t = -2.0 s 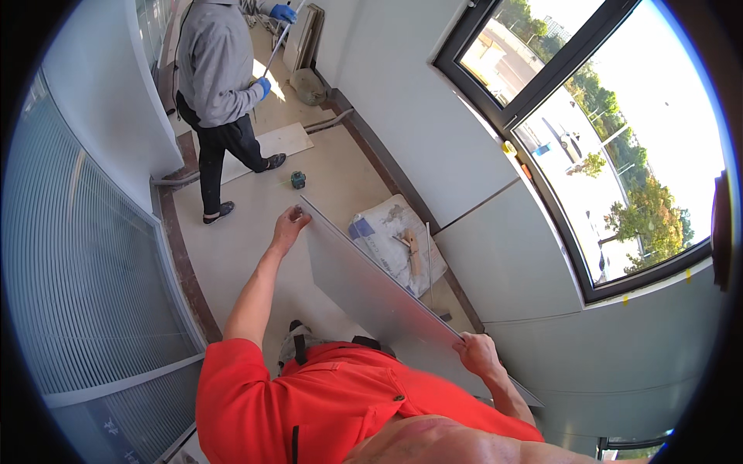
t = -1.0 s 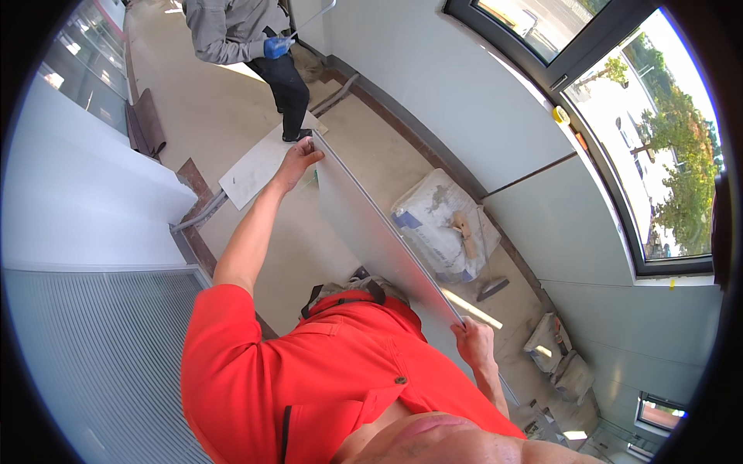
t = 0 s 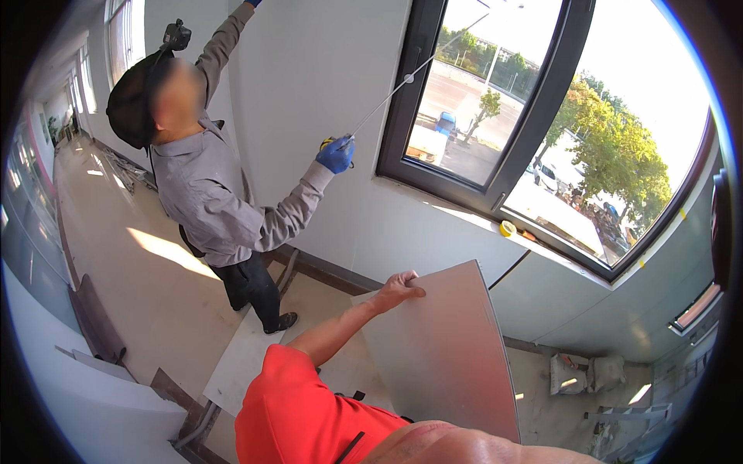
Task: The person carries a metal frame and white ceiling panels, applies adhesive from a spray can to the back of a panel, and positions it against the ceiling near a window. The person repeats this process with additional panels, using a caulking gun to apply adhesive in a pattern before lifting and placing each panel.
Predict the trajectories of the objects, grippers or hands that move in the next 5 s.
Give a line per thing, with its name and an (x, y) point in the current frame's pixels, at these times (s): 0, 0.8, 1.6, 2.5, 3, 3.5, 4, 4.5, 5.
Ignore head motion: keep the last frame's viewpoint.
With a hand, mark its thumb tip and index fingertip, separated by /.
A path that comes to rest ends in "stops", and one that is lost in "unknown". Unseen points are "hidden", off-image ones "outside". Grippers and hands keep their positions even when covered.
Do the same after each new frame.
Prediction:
large white panel: (447, 354) (463, 422) (432, 380) (434, 379) (482, 297) (394, 180) (372, 226) (398, 228) (419, 237)
left hand: (424, 294)/(418, 289) (505, 397)/(498, 379) (520, 404)/(513, 392) (368, 278)/(373, 281) (334, 120)/(353, 127) (242, 104)/(258, 101) (207, 186)/(211, 193) (254, 182)/(270, 193) (319, 198)/(319, 207)
right hand: (512, 457)/(515, 454) outside (535, 402)/(547, 414) (627, 406)/(627, 412) unknown

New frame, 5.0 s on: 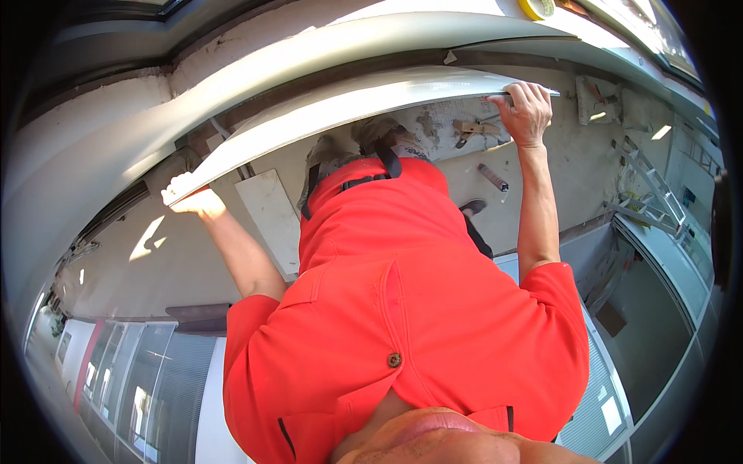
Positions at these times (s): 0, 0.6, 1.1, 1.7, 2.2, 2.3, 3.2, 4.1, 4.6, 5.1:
large white panel: (342, 110) (357, 63) (369, 66) (392, 58) (401, 54) (400, 55) (403, 55) (409, 48) (406, 43) (402, 38)
left hand: (166, 189)/(179, 197) (175, 151)/(158, 149) (209, 110)/(204, 106) (235, 89)/(230, 83) (250, 89)/(243, 83) (247, 90)/(241, 83) (256, 90)/(250, 82) (251, 76)/(246, 70) (251, 69)/(245, 63) (246, 68)/(240, 62)
right hand: (486, 95)/(510, 93) (454, 64)/(466, 49) (411, 47)/(416, 46) (456, 25)/(462, 29) (459, 22)/(462, 24) (459, 21)/(462, 23) (459, 22)/(463, 23) (472, 17)/(489, 6) (483, 1)/(467, 17) (484, 5)/(474, 23)

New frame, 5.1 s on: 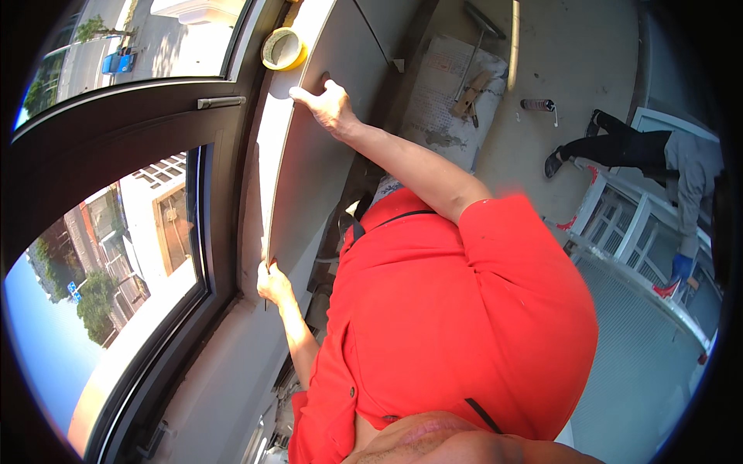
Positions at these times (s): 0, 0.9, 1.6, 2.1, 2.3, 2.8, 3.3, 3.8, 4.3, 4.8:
large white panel: (311, 162) (301, 196) (314, 185) (307, 184) (330, 144) (301, 196) (311, 173) (308, 169) stops
left hand: (273, 261)/(267, 261) (273, 246)/(267, 245) (271, 239)/(265, 237) (274, 247)/(262, 251) (271, 283)/(275, 304) (264, 276)/(273, 271) (270, 290)/(269, 291) stops
right hand: (292, 95)/(327, 84) (315, 61)/(324, 60) (299, 59)/(311, 47) (309, 45)/(313, 42) (315, 46)/(321, 44) (322, 54)/(333, 49) (303, 88)/(323, 79) (307, 98)/(324, 83) (302, 101)/(317, 101) (299, 99)/(311, 113)

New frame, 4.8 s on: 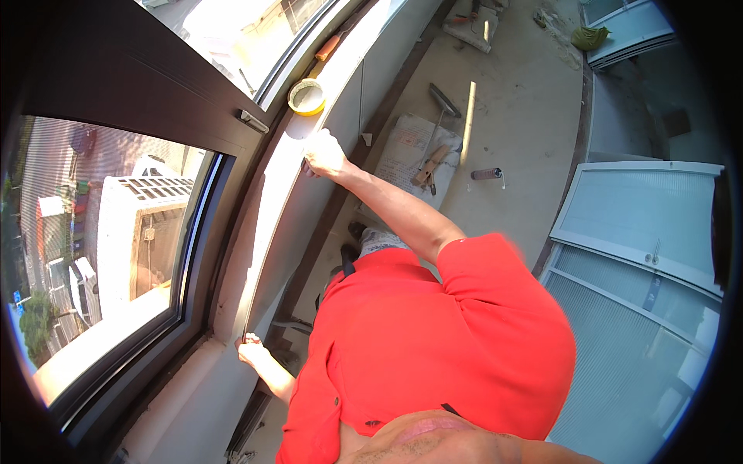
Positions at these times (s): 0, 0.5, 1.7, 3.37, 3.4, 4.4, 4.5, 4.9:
large white panel: (293, 215) (293, 204) (311, 209) (594, 220) (602, 215) (618, 125) (618, 119) (629, 96)
left hand: (239, 336)/(243, 336) (247, 353)/(253, 353) (245, 357)/(252, 358) (442, 355)/(436, 329) (458, 349)/(452, 322) (611, 112)/(611, 116) (611, 101)/(611, 104) (616, 68)/(615, 70)
right hand: (302, 147)/(308, 162) (310, 156)/(317, 167) (367, 84)/(375, 92) (580, 124)/(577, 130) (593, 123)/(590, 129) (651, 134)/(650, 134) (651, 130)/(649, 129) (651, 109)/(649, 108)

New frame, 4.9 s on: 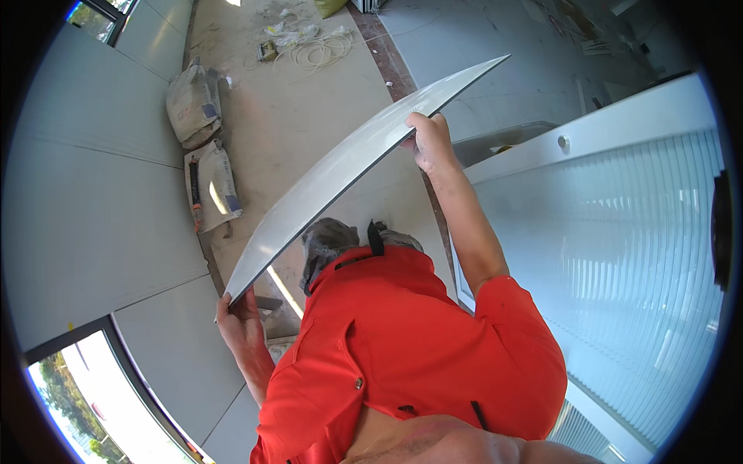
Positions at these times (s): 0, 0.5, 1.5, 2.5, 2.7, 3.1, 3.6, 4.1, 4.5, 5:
large white panel: (342, 168) (331, 60) (438, 8) (406, 76) (408, 70) stops
gold foam adhesive spray can: (336, 339) (336, 339) (336, 339) (336, 339) (336, 339) (336, 339) (336, 339) (336, 339) (342, 338) (332, 258)
left hand: (225, 293)/(232, 284) (210, 91)/(219, 88) outside (320, 42)/(320, 42) (311, 47)/(313, 45) (317, 48)/(319, 51) (324, 68)/(323, 69) (292, 163)/(296, 160) (291, 162)/(289, 157) (285, 192)/(302, 183)
right hand: (410, 120)/(406, 122) (405, 20)/(404, 20) (473, 12)/(481, 15) (365, 106)/(360, 108) (350, 90)/(350, 96) (284, 156)/(280, 159) (256, 188)/(253, 190) (307, 296)/(301, 306) (347, 336)/(341, 340) (328, 272)/(337, 275)

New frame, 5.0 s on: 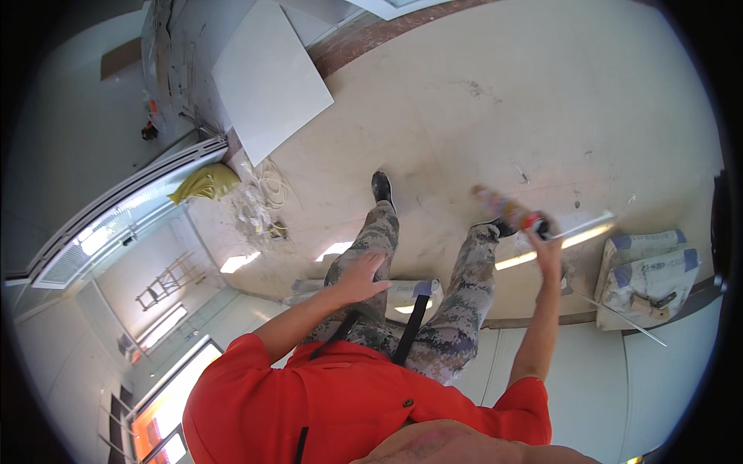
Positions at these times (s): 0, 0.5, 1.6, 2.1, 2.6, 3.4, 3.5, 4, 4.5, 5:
gold foam adhesive spray can: (511, 211) (247, 215) (212, 127) (208, 81) (220, 108) (271, 130) (282, 120) (259, 134) (256, 145) (273, 144)
left hand: (387, 282)/(382, 252) (250, 256)/(251, 237) (210, 168)/(222, 164) (226, 183)/(231, 181) (225, 180)/(228, 180) (238, 181)/(240, 181) (240, 181)/(242, 181) (275, 132)/(272, 126) (274, 134)/(269, 127) (242, 194)/(244, 189)
right hand: (527, 230)/(537, 214) (234, 173)/(248, 160) (199, 105)/(205, 97) (186, 73)/(190, 74) (203, 93)/(209, 92) (270, 93)/(278, 95) (281, 81)/(289, 85) (264, 99)/(274, 95) (263, 114)/(270, 115) (279, 111)/(284, 117)

